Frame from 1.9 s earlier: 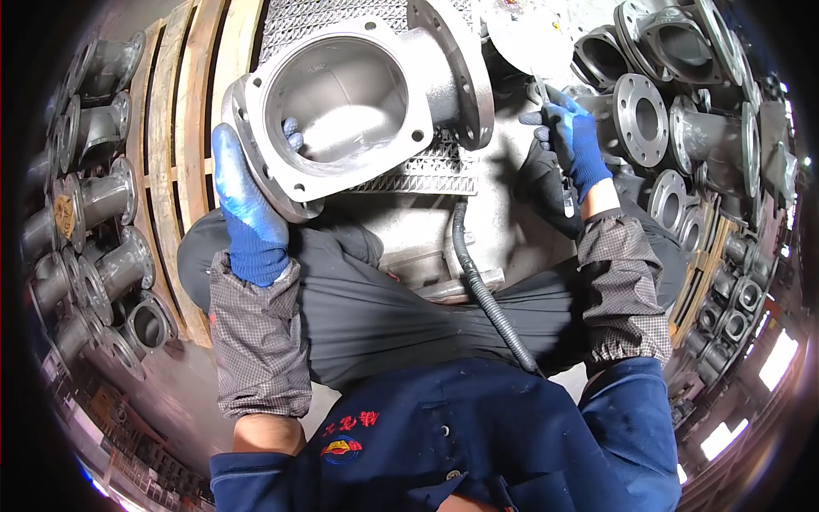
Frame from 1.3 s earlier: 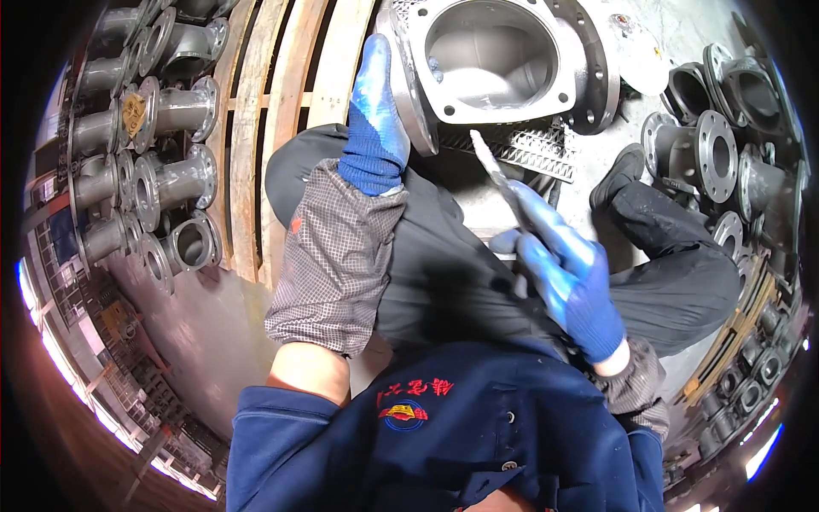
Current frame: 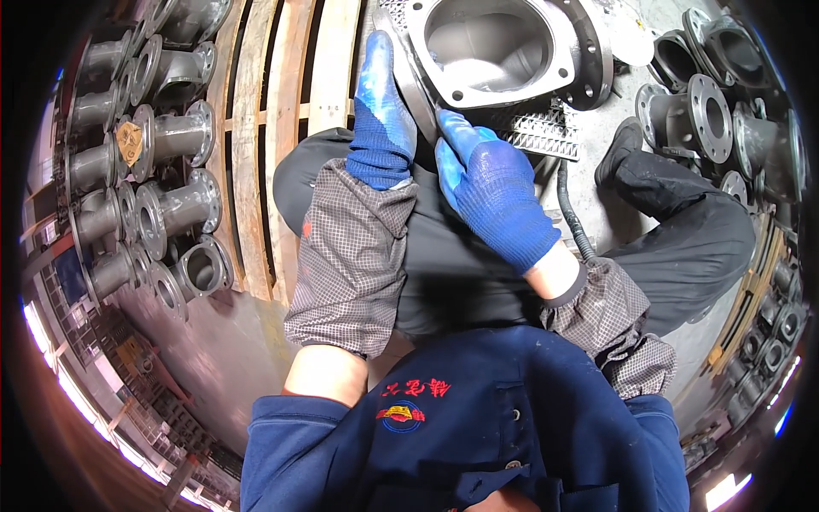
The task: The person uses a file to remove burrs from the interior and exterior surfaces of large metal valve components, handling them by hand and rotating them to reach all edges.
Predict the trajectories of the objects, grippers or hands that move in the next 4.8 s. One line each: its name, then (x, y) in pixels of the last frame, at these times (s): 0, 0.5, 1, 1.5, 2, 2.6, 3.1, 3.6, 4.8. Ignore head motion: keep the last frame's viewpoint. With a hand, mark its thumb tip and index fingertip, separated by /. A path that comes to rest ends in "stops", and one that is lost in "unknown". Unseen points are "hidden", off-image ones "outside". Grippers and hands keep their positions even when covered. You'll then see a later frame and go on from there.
long thin metal file: (439, 122) (459, 121) (455, 124) (468, 132) (496, 184) (489, 168) (469, 160) (459, 164) (468, 155)
right hand: (451, 147)/(449, 117) (462, 147)/(465, 115) (474, 154)/(463, 120) (485, 159)/(467, 126) (480, 156)/(474, 130) (484, 142)/(462, 134) (461, 157)/(460, 134) (452, 157)/(450, 133) (460, 152)/(453, 135)

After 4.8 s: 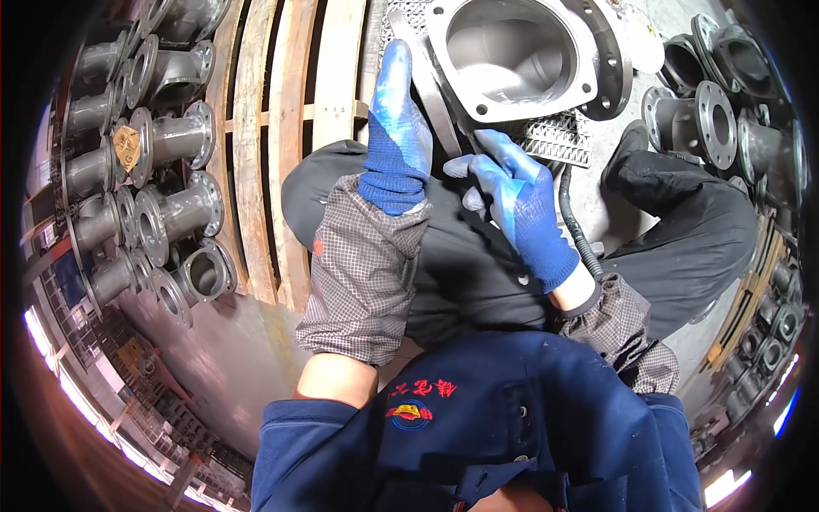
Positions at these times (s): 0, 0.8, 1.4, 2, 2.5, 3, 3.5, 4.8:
long thin metal file: (484, 164) (489, 172) (572, 190) (657, 205) (570, 191) (544, 203) (459, 150) (443, 123)
pencil grinder with ribbed hose: hidden hidden (553, 197) (575, 231) (496, 203) (496, 209) (451, 141) (438, 126)
left hand: (394, 46)/(424, 28) (383, 50)/(408, 30) (295, 71)/(329, 47) (475, 210)/(493, 225) (498, 166)/(502, 130) (466, 126)/(535, 154) (478, 142)/(499, 151) (442, 111)/(479, 125)
right hand: (476, 162)/(468, 143) (492, 193)/(484, 147) (561, 208)/(570, 202) (645, 263)/(606, 224) (554, 237)/(533, 211) (522, 251)/(485, 255) (464, 180)/(463, 172) (453, 148)/(450, 151)

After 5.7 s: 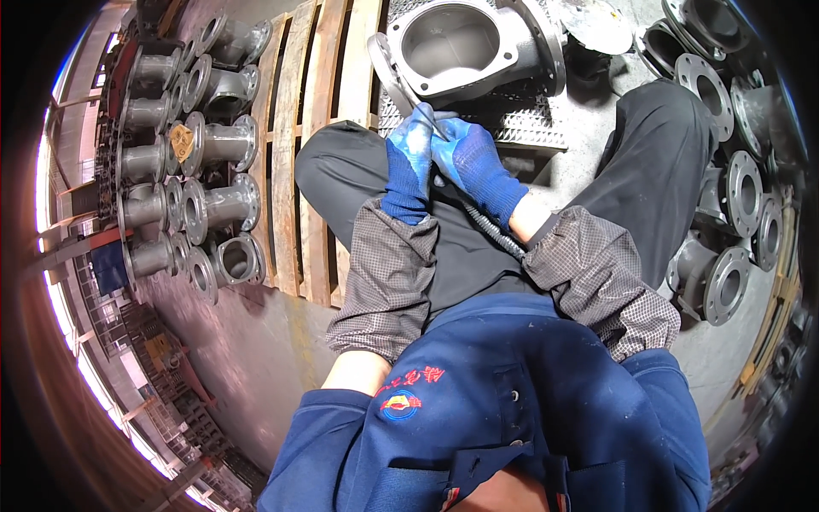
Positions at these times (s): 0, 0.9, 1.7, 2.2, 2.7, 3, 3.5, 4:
long thin metal file: (425, 115) (423, 112) (426, 113) (430, 113) (434, 114) (432, 115) (431, 116) (444, 127)
pencil grinder with ribbed hose: (420, 115) (419, 113) (420, 114) (423, 115) (426, 116) (424, 117) (423, 118) (431, 128)
left hand: (421, 105)/(450, 115) (420, 106)/(448, 117) (421, 103)/(450, 115) (420, 103)/(451, 114) (426, 105)/(453, 118) (426, 106)/(454, 117) (422, 107)/(453, 116) (433, 119)/(463, 133)
right hand: (429, 135)/(431, 133) (428, 132)/(428, 139) (428, 131)/(430, 141) (431, 134)/(433, 132) (431, 133)/(433, 132) (431, 135)/(435, 134) (431, 136)/(433, 134) (441, 149)/(438, 158)

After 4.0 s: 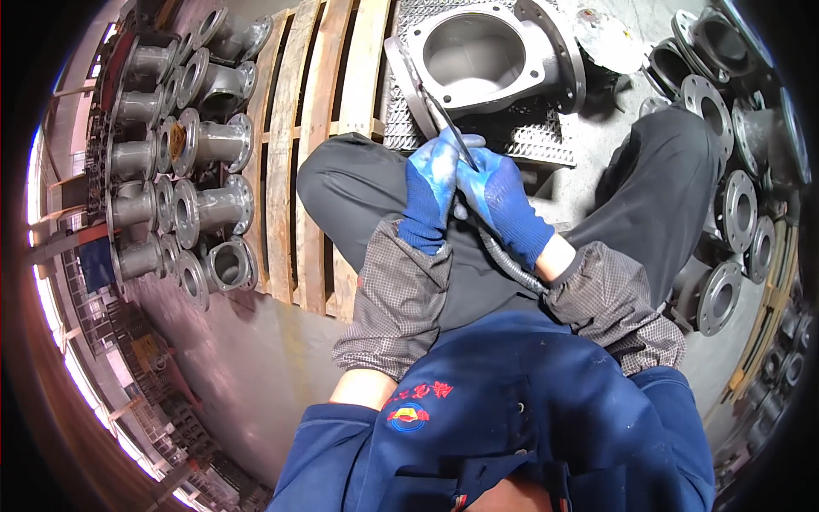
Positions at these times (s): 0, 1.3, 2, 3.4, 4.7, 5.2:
large flanged metal valve body: (484, 60) (484, 60) (484, 60) (481, 68) (481, 94) (484, 84)
long thin metal file: (458, 138) (496, 139) (494, 126) (638, 135) (599, 118) (655, 144)
pencil grinder with ribbed hose: (445, 138) (464, 144) (466, 149) hidden hidden hidden
left hand: (449, 129)/(477, 145) (461, 139)/(486, 146) (452, 139)/(492, 147) (392, 71)/(416, 63) (389, 81)/(412, 79) (413, 89)/(392, 66)
right hand: (455, 161)/(450, 170) (466, 169)/(463, 172) (470, 162)/(460, 169) (622, 106)/(609, 115) (582, 86)/(566, 88) (639, 128)/(610, 129)

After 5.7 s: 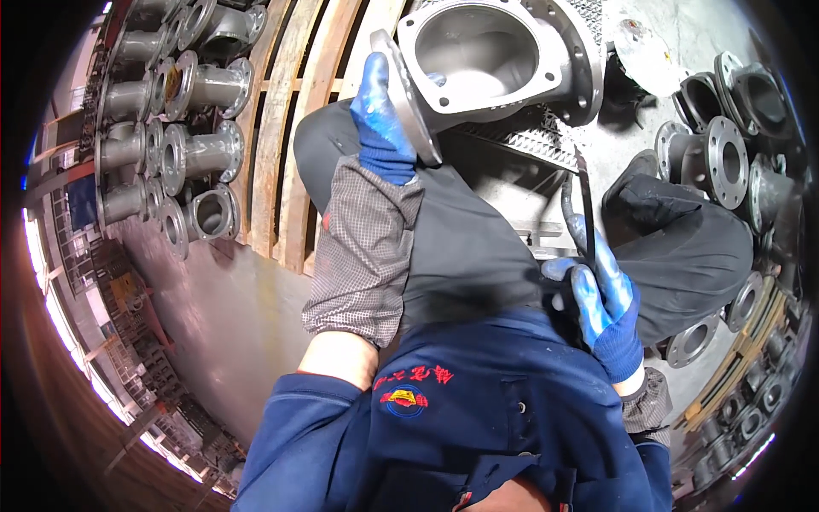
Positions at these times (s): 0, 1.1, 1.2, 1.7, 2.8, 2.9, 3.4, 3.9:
large flanged metal valve body: (486, 67) (530, 73) stops
long thin metal file: (589, 230) (500, 154) (495, 148) (486, 142) (499, 153) stops
left hand: (372, 56)/(403, 42) (446, 61)/(455, 53) (441, 62)/(450, 52) (438, 62)/(453, 54) (436, 62)/(449, 52) (438, 65)/(450, 53) stops
right hand: (583, 270)/(577, 226) (508, 187)/(509, 145) (503, 186)/(502, 147) (485, 178)/(488, 139) (504, 161)/(495, 135) (505, 163)/(497, 140) stops

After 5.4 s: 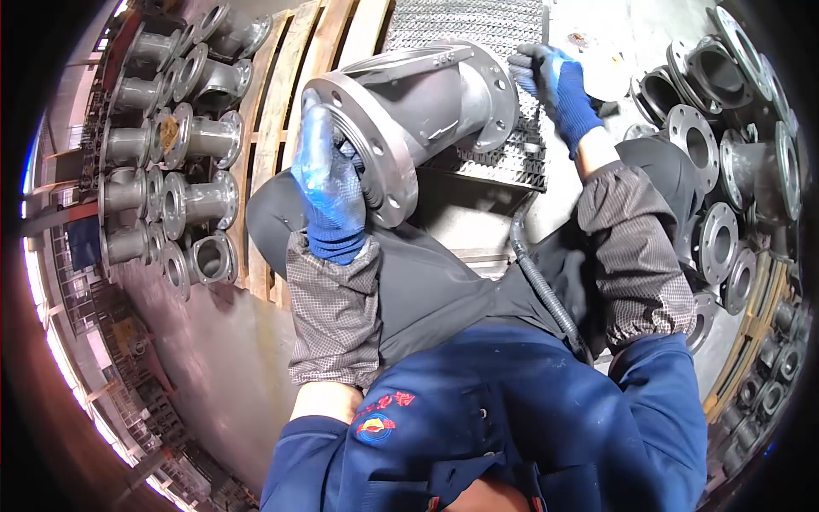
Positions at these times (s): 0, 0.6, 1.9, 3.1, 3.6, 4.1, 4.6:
large flanged metal valve body: (409, 118) (411, 118) (473, 63) (422, 127) (408, 125) (428, 117) (428, 106)
long thin metal file: (545, 70) (455, 104) (552, 28) (531, 74) (503, 60) (527, 63) (530, 74)
left hand: (336, 138)/(323, 99) (312, 87)/(324, 70) (473, 15)/outside (322, 95)/(342, 85) (299, 93)/(332, 86) (340, 95)/(342, 64) (361, 87)/(363, 45)
right hand: (538, 48)/(522, 50) (462, 108)/(440, 66) (549, 38)/(545, 17) (510, 99)/(501, 93) (475, 98)/(479, 82) (497, 89)/(503, 79) (505, 82)/(495, 89)

